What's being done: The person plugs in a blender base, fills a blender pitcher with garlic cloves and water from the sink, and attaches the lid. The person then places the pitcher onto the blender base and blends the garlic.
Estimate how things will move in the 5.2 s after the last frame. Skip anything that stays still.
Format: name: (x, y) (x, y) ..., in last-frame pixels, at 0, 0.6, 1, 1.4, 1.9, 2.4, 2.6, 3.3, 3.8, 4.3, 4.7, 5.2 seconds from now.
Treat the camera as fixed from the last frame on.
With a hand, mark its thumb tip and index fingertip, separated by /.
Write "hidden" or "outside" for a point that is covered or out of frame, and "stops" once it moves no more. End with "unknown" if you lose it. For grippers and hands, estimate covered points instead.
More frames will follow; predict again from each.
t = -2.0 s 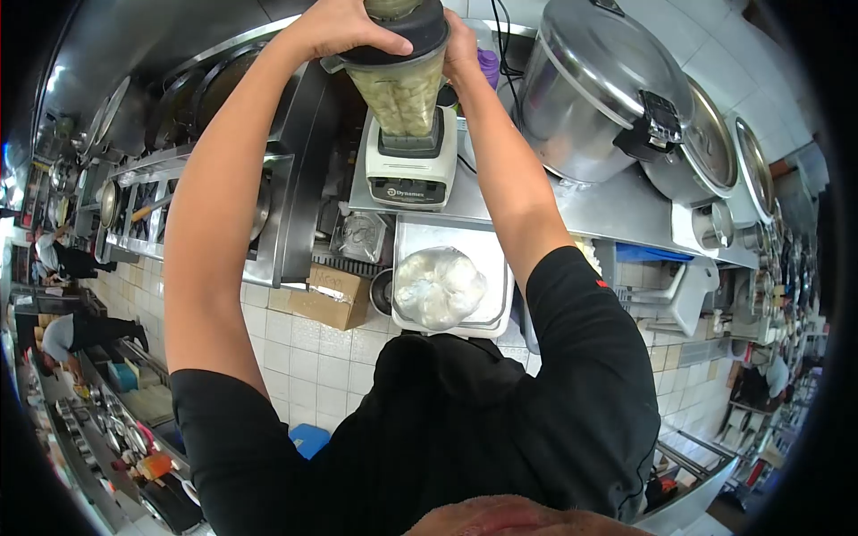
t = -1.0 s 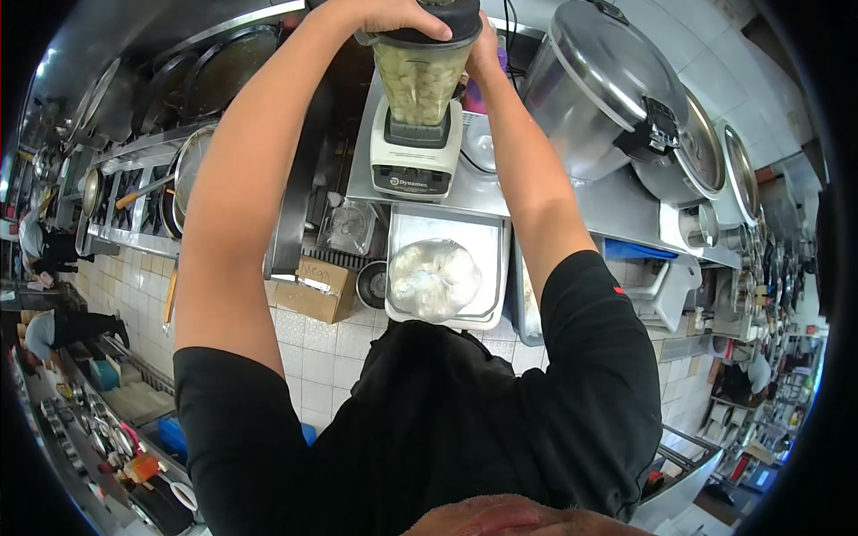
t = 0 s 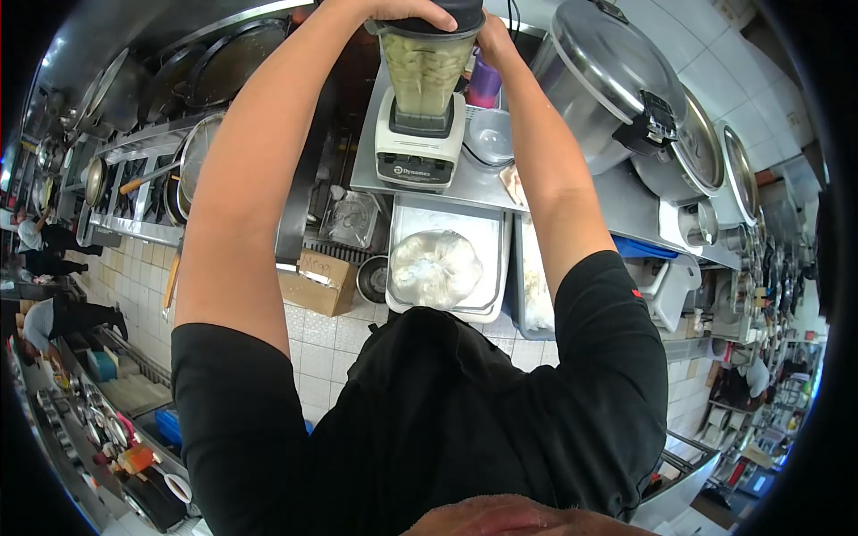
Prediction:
black blender lid: (434, 13) (434, 12) (431, 16) (427, 29) stops

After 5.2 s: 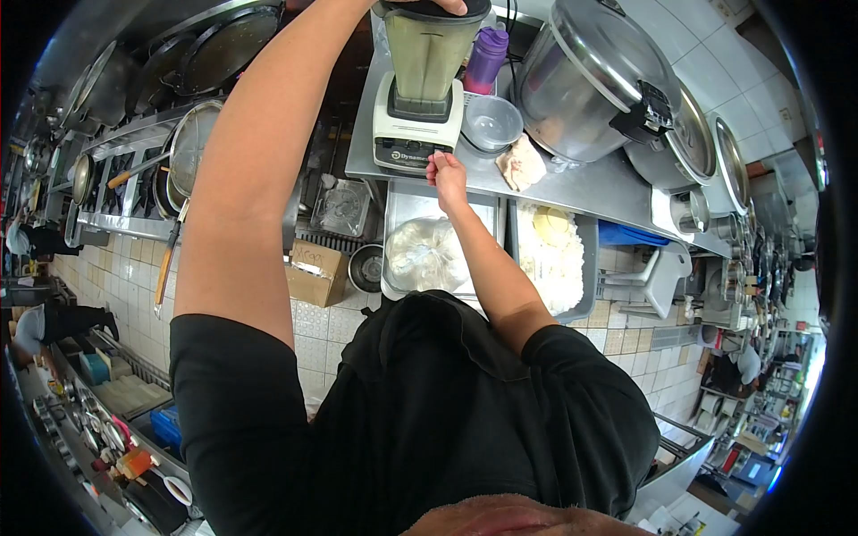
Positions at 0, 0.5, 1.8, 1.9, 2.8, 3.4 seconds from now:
black blender lid: (433, 8) (433, 8) (433, 8) (433, 8) (437, 4) outside
left hand: (458, 12)/outside (458, 10)/outside (458, 11)/outside (458, 13)/outside (433, 28)/outside (449, 7)/outside
right hand: (436, 152)/(429, 160) (437, 149)/(431, 158) (438, 150)/(431, 161) (441, 149)/(436, 163) outside outside

